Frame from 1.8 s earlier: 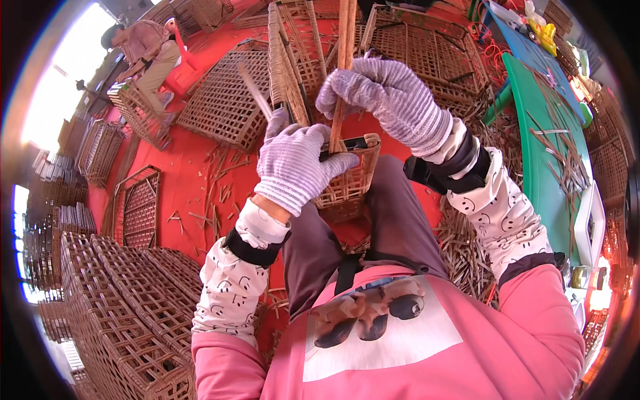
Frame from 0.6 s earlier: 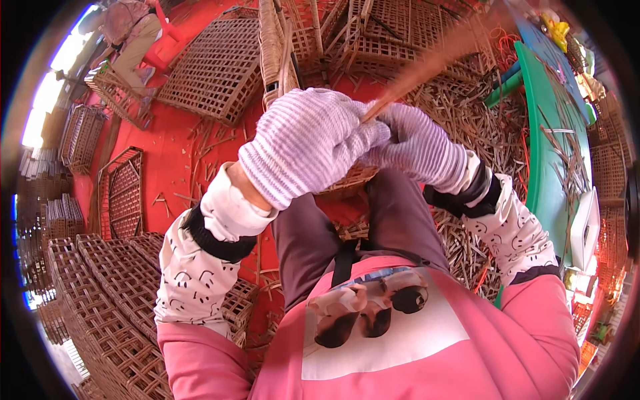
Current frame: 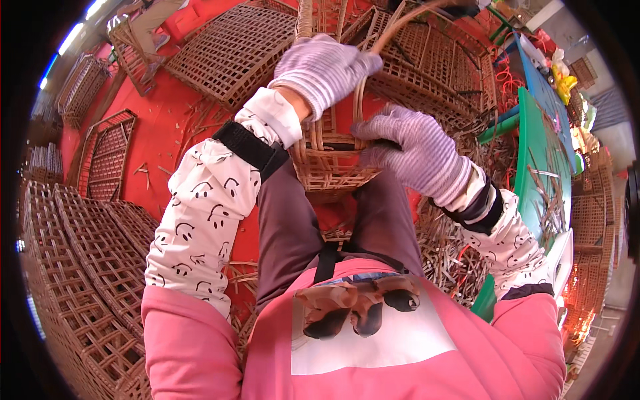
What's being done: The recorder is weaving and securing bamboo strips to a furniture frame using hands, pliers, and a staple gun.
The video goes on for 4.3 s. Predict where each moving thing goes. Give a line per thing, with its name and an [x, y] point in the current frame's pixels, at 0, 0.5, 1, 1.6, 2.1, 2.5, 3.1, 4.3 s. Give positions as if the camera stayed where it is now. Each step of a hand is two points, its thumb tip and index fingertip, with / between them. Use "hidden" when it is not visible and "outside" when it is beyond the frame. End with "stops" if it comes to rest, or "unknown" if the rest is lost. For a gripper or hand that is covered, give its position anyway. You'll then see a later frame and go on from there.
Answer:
woven wicker furniture frame: [325, 135] [319, 116] [325, 105] [327, 99] [323, 103] [322, 103] [333, 62] [325, 110]
flat brown bamboo strip: [378, 48] [376, 172] [334, 261] [320, 260] [363, 180] [361, 190] [365, 150] hidden
left hand: [367, 71]/[352, 71] [357, 186]/[352, 166] [318, 216]/[331, 201] [306, 236]/[308, 179] [346, 167]/[349, 161] [345, 152]/[351, 147] [367, 123]/[365, 109] outside
right hand: [368, 158]/[358, 131] [369, 150]/[355, 127] [372, 146]/[351, 127] [367, 145]/[348, 126] [366, 145]/[348, 125] [366, 146]/[347, 125] [368, 150]/[345, 127] [357, 154]/[348, 132]

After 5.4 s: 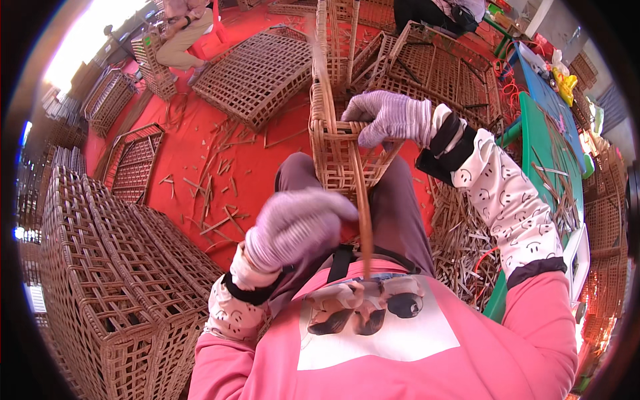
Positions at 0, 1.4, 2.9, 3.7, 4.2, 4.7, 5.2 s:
woven wicker furniture frame: [330, 105] [323, 105] [322, 104] [340, 134] [335, 73] [314, 70] [323, 94]
flat brown bamboo strip: [363, 210] [354, 178] [354, 182] [372, 79] [366, 63] [326, 93] [358, 97]
left hand: [336, 212]/[347, 204] [343, 146]/[347, 145] [340, 152]/[343, 150] [375, 26]/[382, 19] [352, 144]/[353, 105] [372, 172]/[358, 152] [366, 165]/[346, 169]
right hand: [363, 145]/[345, 129] [355, 147]/[339, 125] [356, 147]/[339, 125] [348, 146]/[337, 125] [349, 92]/[345, 94] [343, 117]/[344, 131] [506, 59]/[494, 62]

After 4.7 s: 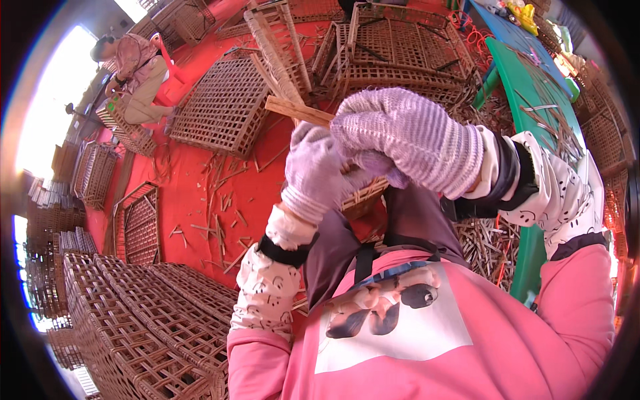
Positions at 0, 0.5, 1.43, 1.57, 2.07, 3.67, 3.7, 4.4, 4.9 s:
woven wicker furniture frame: [285, 85] [297, 107] [305, 101] [298, 101] [302, 112] [330, 113] [329, 112] [317, 126] [317, 126]
flat brown bamboo strip: [305, 113] [345, 101] [350, 72] [342, 77] [334, 84] [348, 93] [347, 94] [331, 99] [331, 99]
gray pneumatic staple gun: hidden [553, 281] [573, 256] [582, 227] [518, 139] [566, 232] [567, 233] [561, 248] [561, 248]
pink-handled cutting pliers: hidden hidden hidden hidden hidden hidden hidden [547, 300] [540, 251]
left hand: [374, 171]/[355, 155] [366, 167]/[348, 176] [367, 140]/[355, 142] [360, 136]/[348, 139] [374, 131]/[348, 145] [367, 164]/[363, 136] [365, 165]/[363, 136] [514, 186]/[511, 93] unknown
right hand: [331, 134]/[336, 146] [476, 18]/[464, 24] [567, 257]/[569, 248] [582, 242]/[579, 223] [537, 208]/[521, 175] [551, 241]/[562, 235] [550, 239]/[560, 235] [548, 312]/[564, 293] [556, 293]/[562, 285]

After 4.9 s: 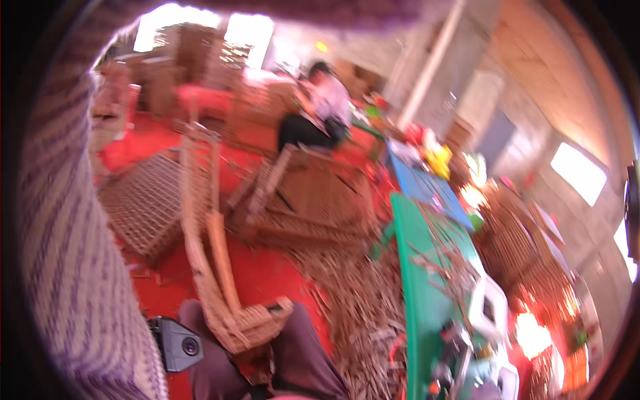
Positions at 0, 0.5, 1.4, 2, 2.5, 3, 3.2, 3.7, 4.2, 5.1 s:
woven wicker furniture frame: [212, 275] [212, 275] [197, 245] [210, 249] [214, 255] [199, 255] [201, 249] [193, 239] [185, 240] [196, 250]
flat brown bamboo strip: [223, 260] [223, 260] [231, 264] [179, 279] [222, 313] [194, 297] [203, 294] [208, 304] [204, 309] [197, 325]
flat brown bamboo strip: hidden [191, 228] [191, 228] [191, 228] [191, 228] [191, 228] [191, 228] [222, 222] [194, 233] [189, 206]
pink-handled cutting pliers: [433, 368] [372, 298] [276, 297] [364, 285] outside hidden hidden hidden hidden hidden
right hand: [469, 389]/[474, 381] [371, 308]/[370, 285] [295, 301]/[278, 275] [356, 303]/[365, 290] [472, 381]/[481, 381] [253, 299]/[245, 285] [241, 295]/[240, 271] [243, 253]/[240, 278] [231, 267]/[230, 291] [219, 231]/[220, 256]

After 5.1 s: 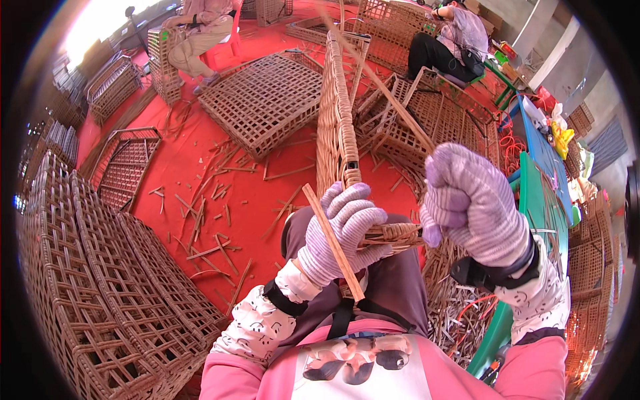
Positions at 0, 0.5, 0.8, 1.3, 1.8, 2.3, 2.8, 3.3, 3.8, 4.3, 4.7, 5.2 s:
woven wicker furniture frame: [340, 155] [341, 155] [346, 156] [336, 165] [337, 180] [341, 182] [346, 179] [343, 181] [343, 179] [341, 179] [348, 135] [351, 180]
flat brown bamboo strip: [333, 242] [328, 246] [344, 243] [319, 218] hidden hidden hidden hidden hidden hidden hidden hidden
flat brown bamboo strip: [395, 105] [352, 97] [374, 123] [372, 229] [367, 249] [372, 319] [347, 396] [371, 251] [374, 250] [372, 284] [383, 216] [390, 129]
left hand: [383, 248]/[381, 215] [385, 248]/[381, 210] [382, 252]/[387, 218] [357, 234]/[366, 214] [379, 278]/[369, 242] [373, 328]/[387, 325] [370, 376]/[389, 357] [367, 264]/[371, 260] [368, 257]/[372, 250] [379, 251]/[377, 245] [404, 232]/[402, 220] [423, 22]/[410, 16]
right hand: [443, 147]/[432, 175] [377, 115]/[374, 138] [368, 143]/[378, 156] [389, 239]/[383, 222] [390, 231]/[381, 217] [393, 232]/[376, 219] [391, 232]/[372, 218] [389, 233]/[370, 215] [390, 234]/[370, 217] [390, 235]/[371, 218] [383, 237]/[365, 222] [384, 236]/[378, 208]

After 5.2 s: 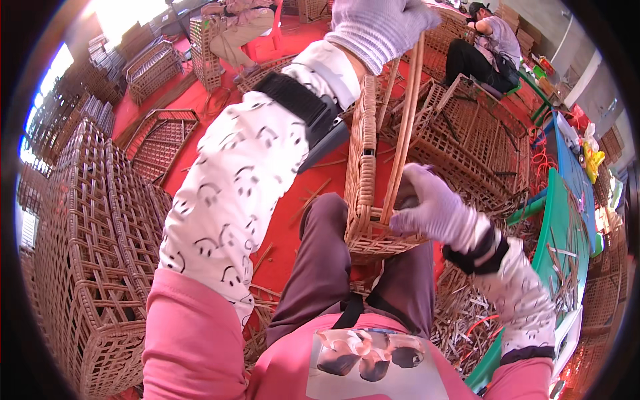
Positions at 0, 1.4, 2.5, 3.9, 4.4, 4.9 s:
flat brown bamboo strip: [407, 120] [396, 252] [381, 241] [376, 143] [378, 144] [375, 149]
left hand: [431, 17]/[420, 11] [368, 289]/[378, 285] [377, 249]/[384, 250] [377, 72]/[370, 73] [368, 76]/[369, 75] [364, 109]/[364, 105]

